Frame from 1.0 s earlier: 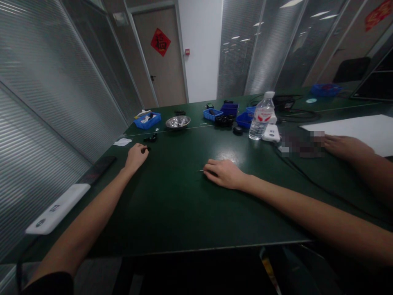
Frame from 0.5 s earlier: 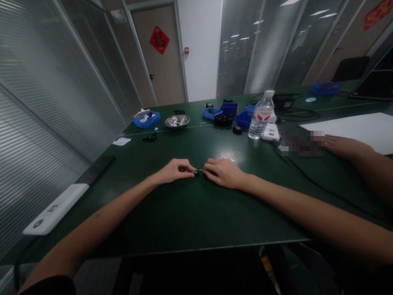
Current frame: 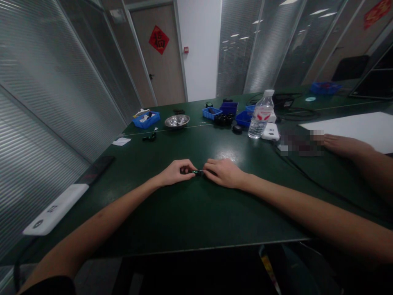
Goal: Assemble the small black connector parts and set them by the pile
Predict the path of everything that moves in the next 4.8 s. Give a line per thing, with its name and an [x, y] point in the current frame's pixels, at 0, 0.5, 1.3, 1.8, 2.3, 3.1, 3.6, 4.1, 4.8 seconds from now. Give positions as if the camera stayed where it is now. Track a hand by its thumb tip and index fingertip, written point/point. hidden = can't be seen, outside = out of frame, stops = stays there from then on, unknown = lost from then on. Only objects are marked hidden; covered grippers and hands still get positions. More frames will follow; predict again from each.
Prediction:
small black connector housing: [197, 172] [197, 172] [198, 172] [198, 171] [196, 168] [196, 169] [169, 148] [137, 149] [138, 150]
left hand: [194, 176]/[197, 173] [194, 174]/[196, 172] [194, 176]/[203, 170] [194, 173]/[201, 170] [193, 168]/[197, 167] [187, 162]/[191, 158] [171, 151]/[171, 147] [139, 151]/[137, 150] [188, 166]/[191, 160]

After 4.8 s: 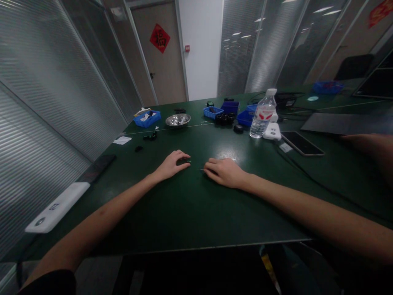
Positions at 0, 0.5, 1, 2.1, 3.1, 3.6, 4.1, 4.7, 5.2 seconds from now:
left hand: [189, 165]/[191, 160] [188, 163]/[190, 162] [187, 163]/[187, 163] [135, 146]/[133, 144] [137, 149]/[135, 147] [139, 148]/[138, 146] stops

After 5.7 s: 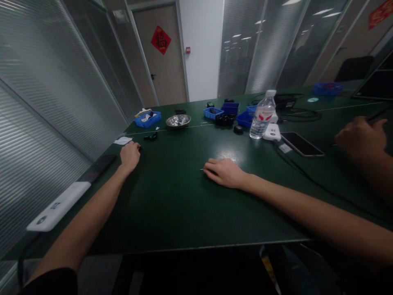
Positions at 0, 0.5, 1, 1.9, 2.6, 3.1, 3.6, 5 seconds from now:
small black connector housing: [139, 147] [142, 148] [174, 153] [202, 170] [202, 170] [201, 170] [201, 175] [203, 202]
left hand: [139, 149]/[141, 148] [141, 149]/[143, 147] [173, 154]/[177, 153] [197, 177]/[202, 173] [199, 177]/[203, 170] [197, 178]/[198, 169] [196, 183]/[201, 173] unknown
right hand: [206, 173]/[207, 172] [207, 172]/[204, 170] [207, 174]/[200, 169] [210, 176]/[203, 169] [211, 178]/[202, 174] [207, 177]/[201, 166] [208, 183]/[204, 175] [214, 208]/[206, 207]

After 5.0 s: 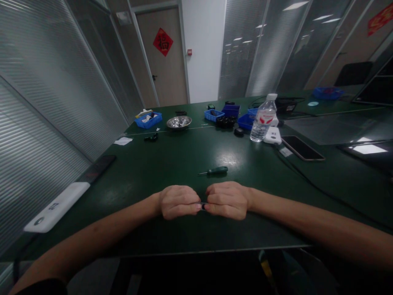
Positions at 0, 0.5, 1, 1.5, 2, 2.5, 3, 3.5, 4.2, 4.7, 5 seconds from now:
small black connector housing: [203, 206] [203, 205] [204, 201] [203, 194] [202, 195] [200, 195] [202, 200] [202, 199] [204, 200] [206, 197] [206, 195]
right hand: [215, 212]/[206, 212] [212, 212]/[206, 210] [210, 209]/[206, 207] [210, 200]/[204, 196] [208, 200]/[204, 194] [209, 202]/[204, 198] [214, 202]/[208, 201] [212, 199]/[208, 201] [207, 207]/[211, 197] stops

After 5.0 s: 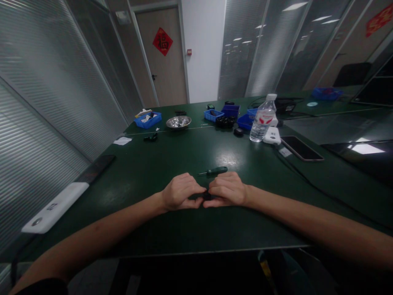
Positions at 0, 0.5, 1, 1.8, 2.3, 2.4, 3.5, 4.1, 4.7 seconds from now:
small black connector housing: [206, 195] [204, 195] [201, 198] [194, 173] [192, 171] [192, 173] [191, 176] [192, 177] [196, 180]
green-handled screwdriver: [214, 171] [214, 171] [214, 171] [212, 172] [212, 171] [212, 173] [212, 176] [211, 178] [212, 180]
left hand: [203, 200]/[205, 193] [200, 198]/[203, 191] [203, 203]/[204, 194] [194, 176]/[193, 173] [195, 178]/[196, 172] [195, 178]/[197, 173] [196, 181]/[199, 177] [195, 181]/[198, 179] [195, 183]/[201, 183]
right hand: [206, 207]/[210, 196] [205, 204]/[208, 195] [205, 202]/[205, 194] [208, 177]/[207, 170] [208, 176]/[206, 172] [208, 177]/[206, 173] [205, 179]/[206, 177] [205, 181]/[207, 180] [205, 184]/[207, 182]

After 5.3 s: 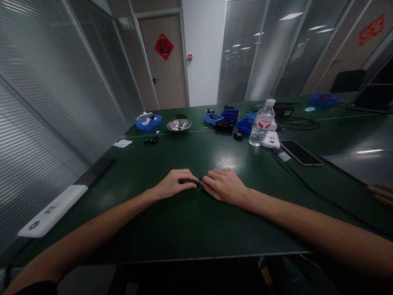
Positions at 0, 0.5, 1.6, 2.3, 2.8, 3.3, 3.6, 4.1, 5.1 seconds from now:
left hand: [196, 187]/[201, 182] [195, 185]/[200, 182] [194, 182]/[199, 178] [196, 186]/[203, 181] [196, 184]/[204, 180] [192, 177]/[200, 172] [191, 176]/[198, 169] [184, 174]/[190, 166] [185, 174]/[192, 167]
right hand: [204, 185]/[208, 184] [204, 184]/[206, 183] [205, 182]/[207, 181] [204, 184]/[206, 183] [204, 182]/[204, 180] [205, 181]/[206, 180] [205, 180]/[207, 180] [206, 179]/[207, 176] [206, 179]/[207, 175]

